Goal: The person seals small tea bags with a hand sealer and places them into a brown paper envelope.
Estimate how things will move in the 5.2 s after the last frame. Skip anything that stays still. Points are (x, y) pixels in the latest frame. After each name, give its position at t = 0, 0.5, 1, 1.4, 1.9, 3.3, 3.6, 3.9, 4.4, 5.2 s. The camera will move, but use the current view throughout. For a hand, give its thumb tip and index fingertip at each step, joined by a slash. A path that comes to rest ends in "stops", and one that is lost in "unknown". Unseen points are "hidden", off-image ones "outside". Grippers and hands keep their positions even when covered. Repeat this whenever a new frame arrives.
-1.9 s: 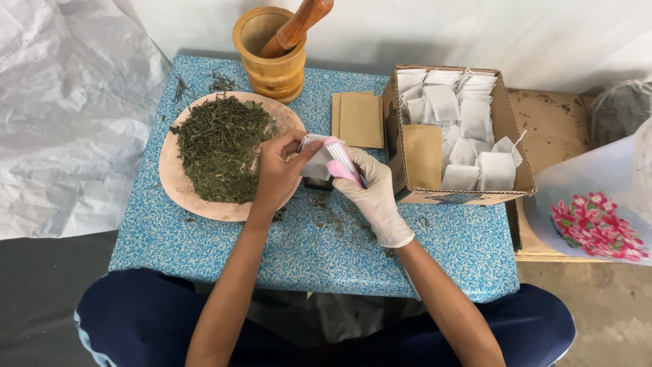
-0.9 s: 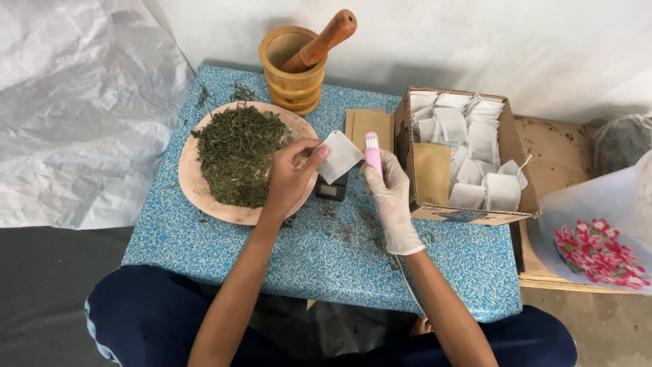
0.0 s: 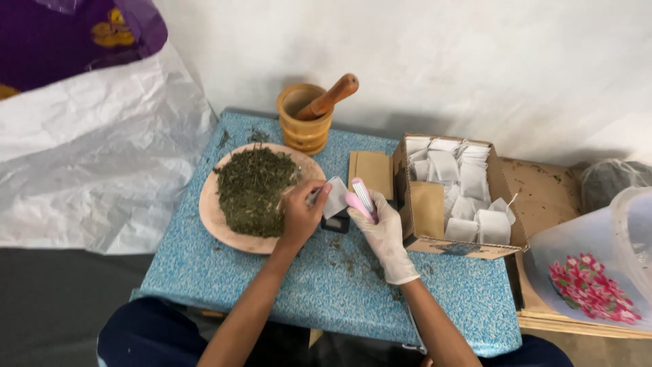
white tea bag: (335, 197) (340, 201) (342, 208) stops
left hand: (330, 183)/(330, 185) (330, 188)/(332, 190) (337, 195)/(340, 196) (339, 196)/(341, 196) (341, 199)/(345, 198) (344, 203)/(347, 197) (342, 201)/(346, 202) (339, 198)/(343, 200) (343, 202)/(345, 204) (342, 197)/(336, 205)
right hand: (347, 210)/(361, 193) (341, 212)/(359, 190) (344, 214)/(355, 199) (343, 213)/(353, 203) (343, 212)/(353, 202) (344, 211)/(352, 204) (344, 212)/(351, 205) (347, 214)/(356, 204) (342, 213)/(349, 203) (345, 212)/(350, 209)

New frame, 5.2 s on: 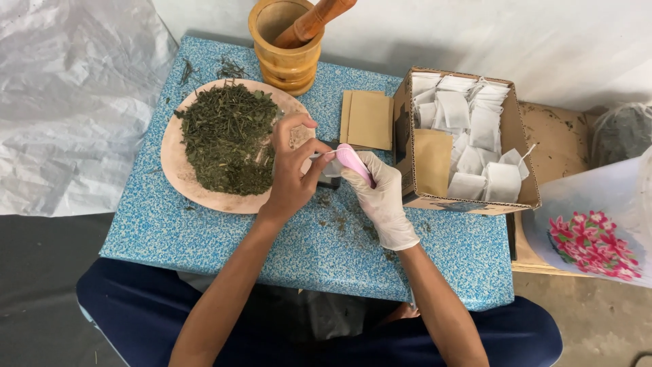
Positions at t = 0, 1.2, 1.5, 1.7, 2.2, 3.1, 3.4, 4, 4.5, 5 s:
white tea bag: (331, 167) (330, 167) (329, 167) (329, 167) (329, 164) (323, 160) (320, 158) (307, 126) (315, 141) (323, 153)
pink hand sealer: (354, 164) (354, 167) (353, 167) (353, 168) (353, 169) (352, 173) (352, 175) (363, 175) (342, 182) (342, 186)
left hand: (333, 148)/(325, 158) (331, 149)/(323, 157) (330, 147)/(322, 156) (330, 147)/(322, 156) (325, 144)/(318, 154) (315, 138)/(306, 150) (312, 134)/(303, 147) (283, 125)/(281, 137) (295, 128)/(288, 118) (309, 143)/(307, 138)
right hand: (336, 167)/(342, 162) (336, 169)/(343, 166) (336, 170)/(344, 168) (336, 170)/(344, 169) (334, 171)/(343, 170) (333, 174)/(342, 169) (332, 174)/(341, 170) (332, 172)/(346, 157) (323, 196)/(341, 162) (317, 197)/(341, 158)

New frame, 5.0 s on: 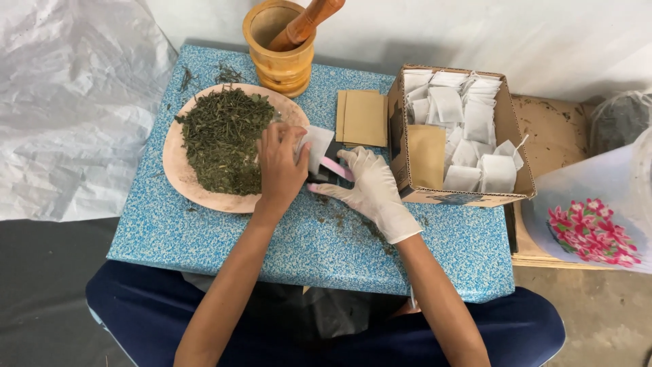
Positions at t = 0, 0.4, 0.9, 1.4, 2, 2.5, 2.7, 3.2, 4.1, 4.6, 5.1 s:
white tea bag: (316, 147) (313, 151) (294, 150) stops
pink hand sealer: (334, 177) (346, 188) stops
brown paper envelope: (365, 117) (365, 117) (365, 117) (366, 113) (338, 117) (343, 128) (343, 131) (363, 133) (377, 127) (376, 126) (369, 126)
left hand: (306, 141)/(304, 137) (307, 139)/(310, 139) (343, 150)/(343, 147) (345, 143)/(358, 127) (305, 110)/(311, 114) (317, 119)/(308, 104) (360, 162)/(344, 150) (360, 165)/(352, 146) (356, 165)/(352, 139) (355, 160)/(353, 136) (346, 156)/(349, 141)
right hand: (315, 194)/(338, 155) (333, 170)/(354, 147) (334, 169)/(356, 143) (336, 172)/(353, 139) (373, 148)/(392, 109) (369, 142)/(367, 157) (359, 145)/(361, 160) (362, 149)/(366, 160) (352, 155)/(359, 152) (359, 150)/(365, 150) (346, 157)/(351, 162)

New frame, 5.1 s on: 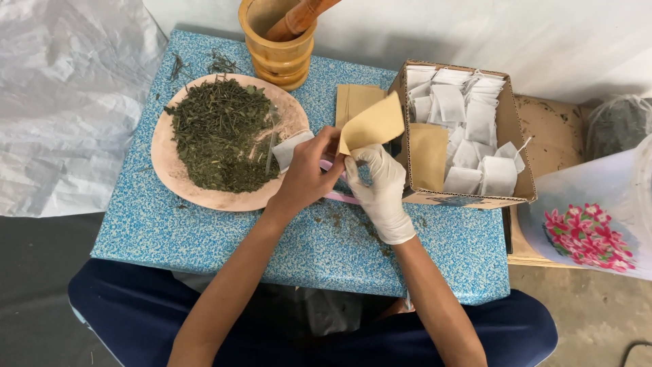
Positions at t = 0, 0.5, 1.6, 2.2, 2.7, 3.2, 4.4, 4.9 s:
brown paper envelope: (371, 124) (360, 122) (362, 125) (364, 132) (358, 139) (360, 142) (351, 153) (358, 168)
left hand: (345, 155)/(349, 140) (344, 157)/(344, 156) (347, 165)/(351, 167) (349, 171)/(354, 150) (346, 153)/(358, 146) (352, 163)/(365, 154) (363, 161)/(394, 149) (367, 192)/(373, 150)
right hand: (345, 156)/(350, 162) (348, 154)/(352, 147) (356, 158)/(378, 140) (356, 155)/(374, 137) (350, 153)/(362, 135) (356, 155)/(359, 139) (344, 177)/(348, 163) (350, 169)/(354, 158)

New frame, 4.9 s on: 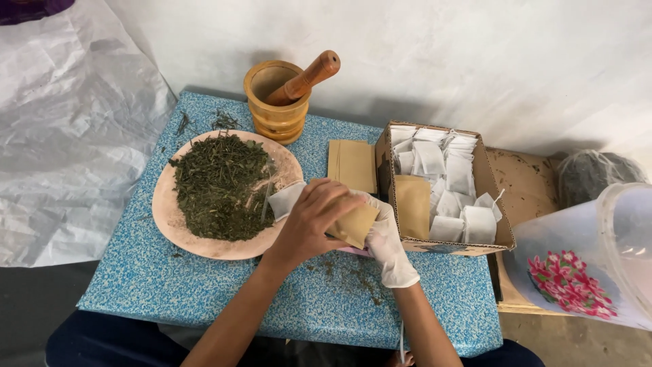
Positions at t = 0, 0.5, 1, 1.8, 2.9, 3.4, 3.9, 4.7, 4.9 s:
white tea bag: (286, 200) hidden hidden (351, 179) (335, 196) (343, 197) (354, 198) (345, 199) (341, 199)
brown paper envelope: (349, 217) (291, 185) (292, 188) (304, 188) (304, 189) (311, 194) stops
left hand: (359, 240)/(362, 202) (320, 200)/(299, 165) (324, 202)/(305, 171) (333, 208)/(304, 166) (332, 202)/(304, 164) (336, 208)/(316, 170) (332, 202)/(323, 172) stops
right hand: (342, 218)/(345, 208) (337, 210)/(332, 188) (298, 221)/(297, 196) (366, 198)/(368, 179) (359, 206)/(356, 195) (347, 207)/(364, 188) (348, 201)/(355, 197) (334, 212)/(342, 196) (340, 210)/(345, 192)

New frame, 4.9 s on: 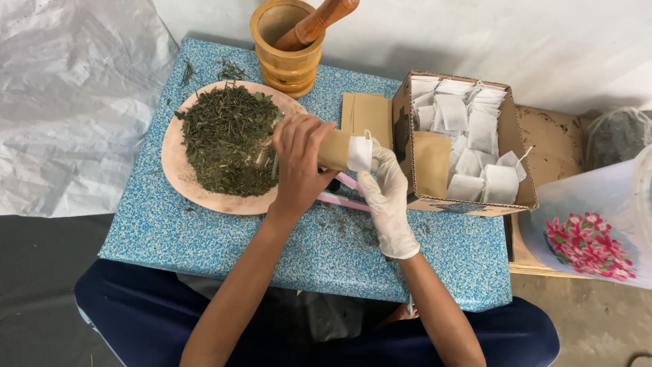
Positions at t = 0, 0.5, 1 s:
left hand: (347, 157)/(337, 123) (347, 162)/(349, 135) (344, 154)/(332, 121)
right hand: (356, 165)/(360, 146) (327, 185)/(326, 161) (357, 173)/(348, 159)

